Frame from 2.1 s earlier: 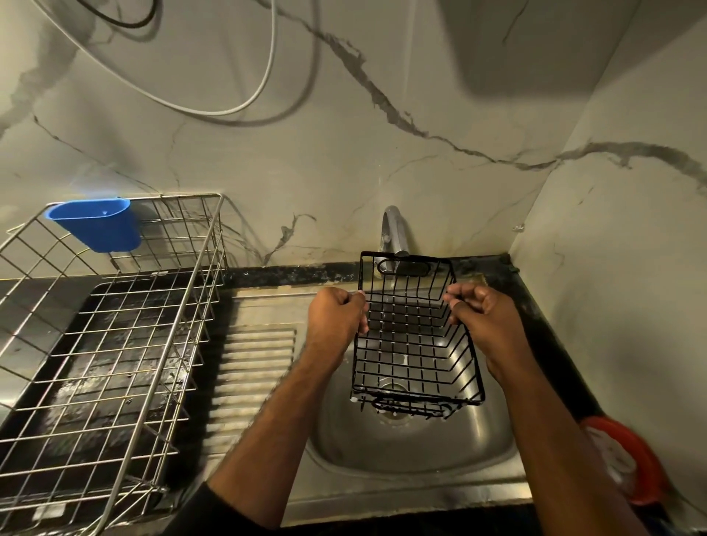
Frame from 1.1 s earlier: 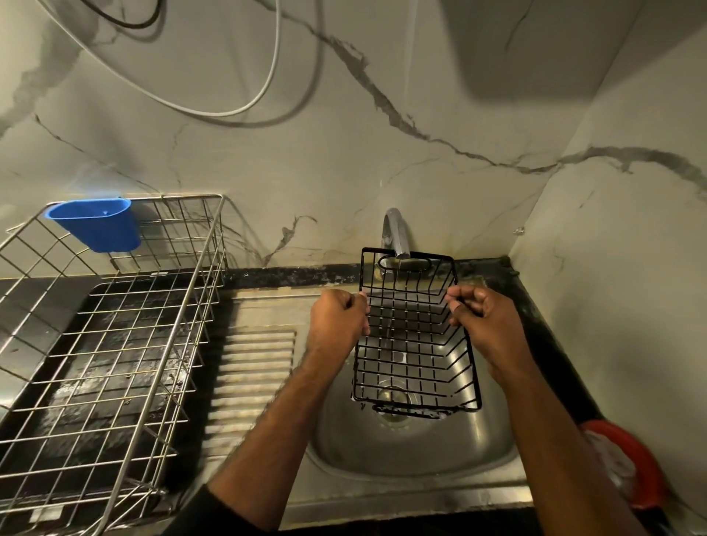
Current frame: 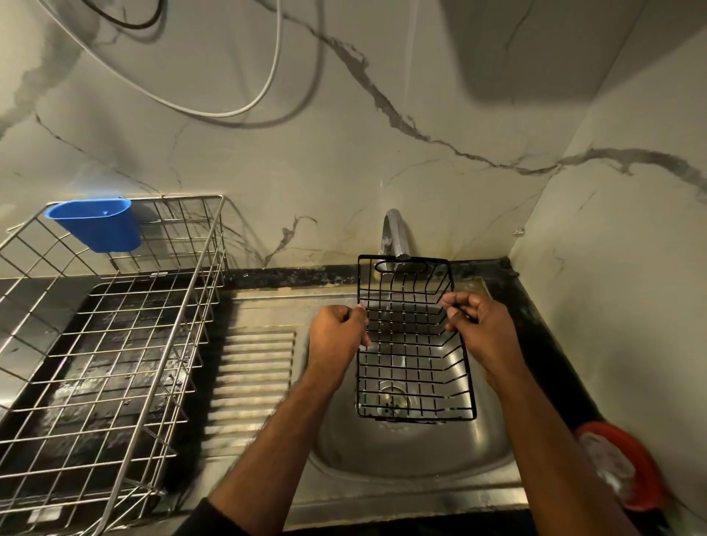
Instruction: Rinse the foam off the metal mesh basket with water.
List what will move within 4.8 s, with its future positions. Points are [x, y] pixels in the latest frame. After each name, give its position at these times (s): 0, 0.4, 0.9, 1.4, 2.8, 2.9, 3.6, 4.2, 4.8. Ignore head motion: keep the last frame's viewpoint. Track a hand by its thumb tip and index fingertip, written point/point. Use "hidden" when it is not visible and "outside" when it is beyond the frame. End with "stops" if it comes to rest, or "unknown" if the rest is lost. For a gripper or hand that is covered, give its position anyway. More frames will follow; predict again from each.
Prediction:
black wire mesh basket: [410, 338] [403, 340] [398, 340] [400, 344] [385, 344] [384, 345] [370, 344] [383, 348] [377, 342]
left hand: [359, 305]/[368, 326] [351, 308]/[360, 327] [345, 309]/[354, 327] [348, 318]/[356, 334] [340, 323]/[348, 345] [336, 323]/[345, 344] [321, 319]/[334, 342] [343, 343]/[347, 350] [358, 359]/[351, 358]
right hand: [453, 312]/[446, 300] [444, 313]/[436, 301] [438, 312]/[430, 301] [441, 315]/[433, 303] [432, 319]/[423, 305] [430, 320]/[419, 305] [413, 315]/[405, 302] [425, 315]/[418, 299] [409, 297]/[404, 277]

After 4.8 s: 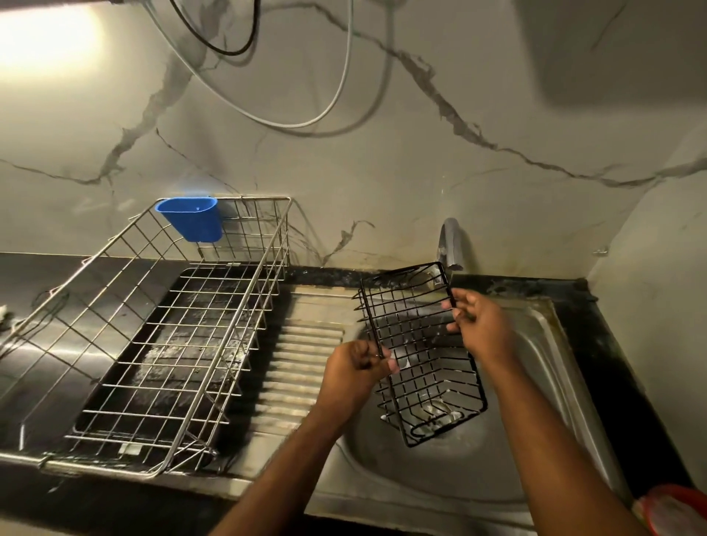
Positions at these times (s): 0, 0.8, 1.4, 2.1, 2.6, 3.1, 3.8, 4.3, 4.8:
black wire mesh basket: [419, 350] [404, 365] [410, 357] [423, 343] [426, 323] [444, 321] [462, 323] [459, 323] [447, 317]
left hand: [397, 364]/[390, 362] [401, 347]/[404, 356] [394, 321]/[405, 336] [422, 336]/[429, 327] [409, 323]/[385, 302] [402, 312]/[390, 308] [407, 307]/[401, 309] [398, 315]/[400, 322] [387, 312]/[389, 312]
right hand: [458, 310]/[455, 288] [439, 276]/[437, 273] [433, 304]/[424, 304] [465, 303]/[451, 298] [489, 307]/[475, 297] [522, 318]/[506, 304] [546, 322]/[529, 308] [537, 318]/[523, 306] [523, 308]/[509, 296]

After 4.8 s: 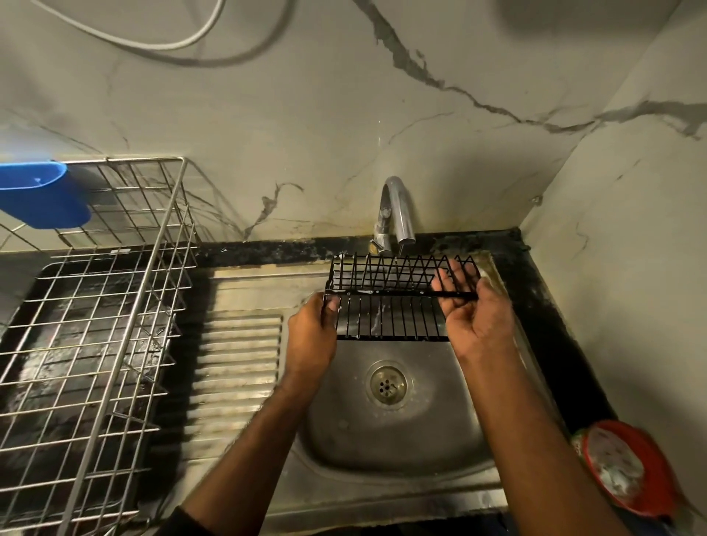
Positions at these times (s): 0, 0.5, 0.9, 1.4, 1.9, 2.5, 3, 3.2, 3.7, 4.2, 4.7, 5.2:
black wire mesh basket: [400, 296] [400, 297] [383, 299] [370, 300] [358, 301] [355, 305] [341, 302] [342, 303] [337, 308] [336, 314] [380, 317] [424, 306]
left hand: [333, 299]/[334, 296] [336, 302]/[337, 307] [316, 307]/[317, 309] [303, 309]/[306, 314] [288, 314]/[293, 315] [284, 324]/[289, 326] [262, 331]/[270, 325] [265, 329]/[272, 324] [259, 333]/[268, 330] [256, 342]/[264, 337] [298, 332]/[305, 328] [346, 321]/[349, 318]
right hand: [479, 278]/[464, 266] [484, 274]/[466, 264] [464, 276]/[445, 264] [449, 274]/[430, 264] [436, 272]/[417, 261] [429, 270]/[410, 262] [409, 271]/[397, 285] [410, 270]/[407, 293] [409, 275]/[397, 300] [402, 275]/[392, 299] [459, 283]/[426, 291] [438, 289]/[428, 276]

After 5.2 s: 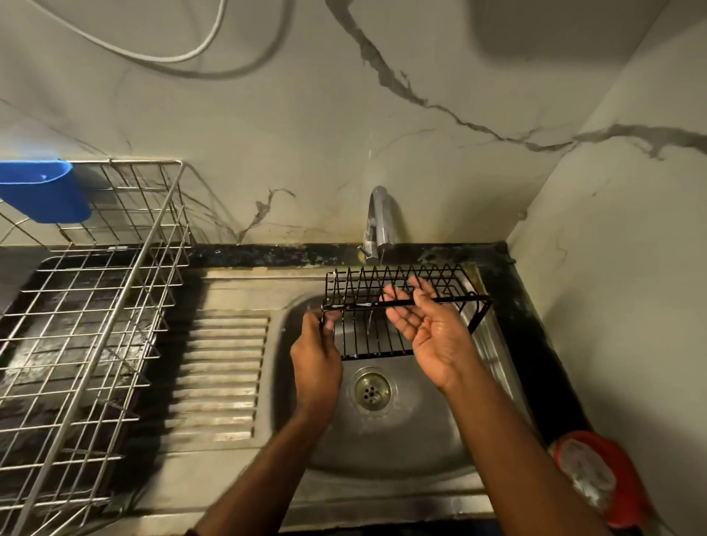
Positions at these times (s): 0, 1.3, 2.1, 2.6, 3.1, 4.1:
black wire mesh basket: [401, 309] [431, 302] [454, 306] [449, 297] [434, 312] [428, 325]
left hand: [325, 321]/[329, 318] [376, 314]/[369, 275] [387, 310]/[381, 267] [374, 293]/[377, 292] [366, 281]/[373, 280] [363, 283]/[373, 281]
right hand: [414, 293]/[406, 281] [447, 291]/[442, 277] [466, 295]/[467, 279] [447, 294]/[457, 274] [428, 301]/[443, 290] [425, 322]/[437, 305]

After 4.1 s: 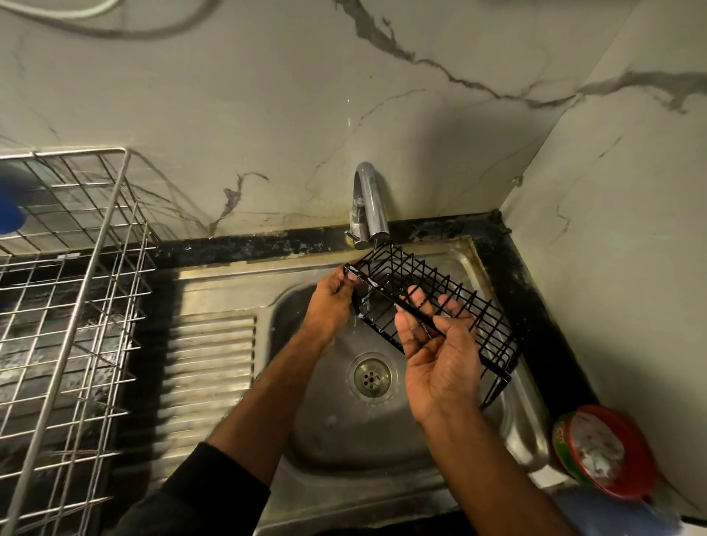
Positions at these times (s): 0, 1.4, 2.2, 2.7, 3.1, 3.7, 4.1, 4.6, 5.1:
black wire mesh basket: [432, 317] [429, 322] [426, 328] [428, 330] [423, 322] [423, 310] [429, 309] [451, 317] [437, 318]
left hand: [355, 274]/[366, 270] [340, 281]/[350, 254] [337, 280]/[348, 259] [338, 282]/[347, 263] [330, 283]/[343, 269] [331, 286]/[336, 264] [334, 284]/[338, 264] [354, 280]/[364, 291] [340, 280]/[353, 286]
right hand: [430, 317]/[442, 297] [427, 335]/[428, 302] [430, 340]/[424, 305] [439, 336]/[428, 302] [437, 329]/[424, 296] [445, 313]/[428, 284] [451, 308]/[431, 280] [480, 302]/[456, 278] [462, 300]/[439, 277]

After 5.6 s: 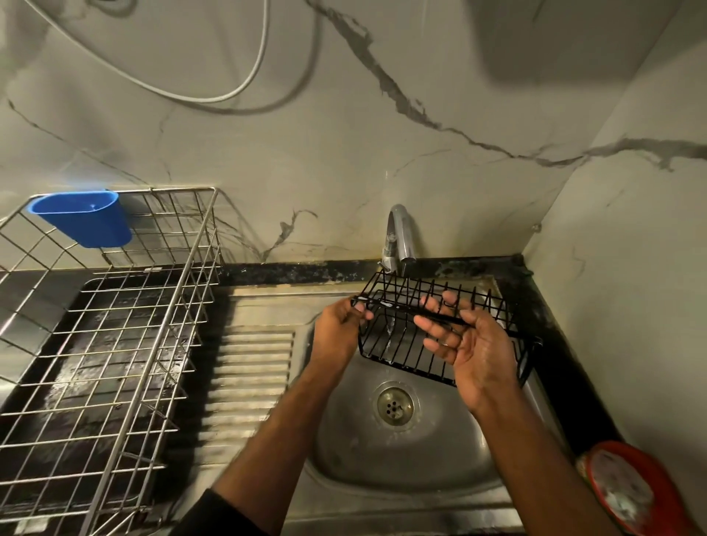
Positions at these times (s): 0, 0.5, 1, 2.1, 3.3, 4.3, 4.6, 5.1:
black wire mesh basket: [442, 328] [442, 322] [433, 314] [431, 311] [414, 312] [402, 322] [377, 325] [348, 359]
left hand: [361, 301]/[371, 315] [363, 302]/[371, 303] [360, 302]/[364, 298] [356, 319]/[359, 309] [345, 347]/[349, 333] [361, 327]/[354, 322] [356, 300]/[365, 317] [349, 316]/[362, 329]
right hand: [468, 310]/[444, 294] [469, 300]/[453, 284] [463, 298]/[446, 280] [459, 301]/[441, 283] [434, 292]/[416, 284] [440, 285]/[418, 284] [424, 290]/[407, 306] [414, 268]/[399, 269]

